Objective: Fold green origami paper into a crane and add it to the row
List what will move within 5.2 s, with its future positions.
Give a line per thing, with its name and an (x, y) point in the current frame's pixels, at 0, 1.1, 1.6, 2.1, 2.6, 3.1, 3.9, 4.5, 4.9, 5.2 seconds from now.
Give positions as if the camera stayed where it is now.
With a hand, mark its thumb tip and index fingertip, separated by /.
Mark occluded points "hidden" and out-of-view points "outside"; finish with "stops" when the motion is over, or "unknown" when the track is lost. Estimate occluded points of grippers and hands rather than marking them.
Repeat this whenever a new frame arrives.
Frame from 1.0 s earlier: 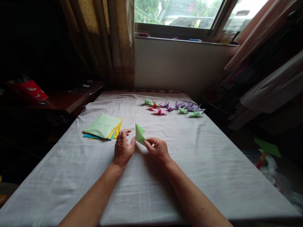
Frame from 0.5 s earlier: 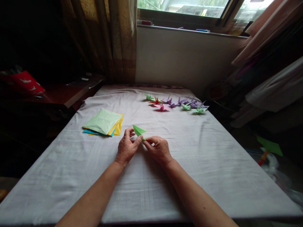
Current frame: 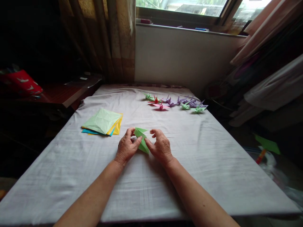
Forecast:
green origami paper: (142, 139) (141, 139) (141, 138) (143, 140) (149, 140) (149, 143) (145, 137) (147, 137) (144, 139) (149, 140)
left hand: (140, 137)/(136, 131) (137, 139)/(137, 132) (139, 136)/(139, 135) (139, 139)/(140, 138) (141, 140)/(141, 132) (140, 149)/(144, 144) (143, 151)/(147, 145) (143, 151)/(148, 145) (141, 140)/(138, 131) (143, 139)/(145, 129)
right hand: (147, 138)/(148, 132) (147, 136)/(144, 136) (147, 137)/(145, 137) (147, 137)/(145, 133) (151, 136)/(149, 137) (152, 137)/(150, 141) (149, 145)/(145, 137) (152, 141)/(150, 135) (152, 140)/(148, 140) (153, 139)/(151, 135)

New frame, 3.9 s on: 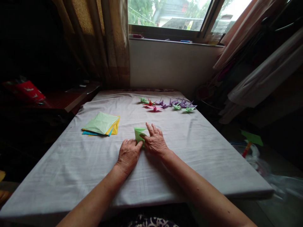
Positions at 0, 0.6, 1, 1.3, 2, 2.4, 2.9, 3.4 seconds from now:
green origami paper: (140, 135) (142, 135) (139, 137) (144, 137) (143, 141) stops
left hand: (138, 147)/(142, 142) (139, 147)/(143, 142) (137, 138)/(134, 130) (139, 137)/(140, 128) (116, 143)/(118, 133) outside outside outside
right hand: (144, 142)/(140, 136) (147, 138)/(144, 133) (146, 137)/(143, 138) (148, 137)/(146, 134) (148, 136)/(145, 135) (148, 140)/(144, 138) stops

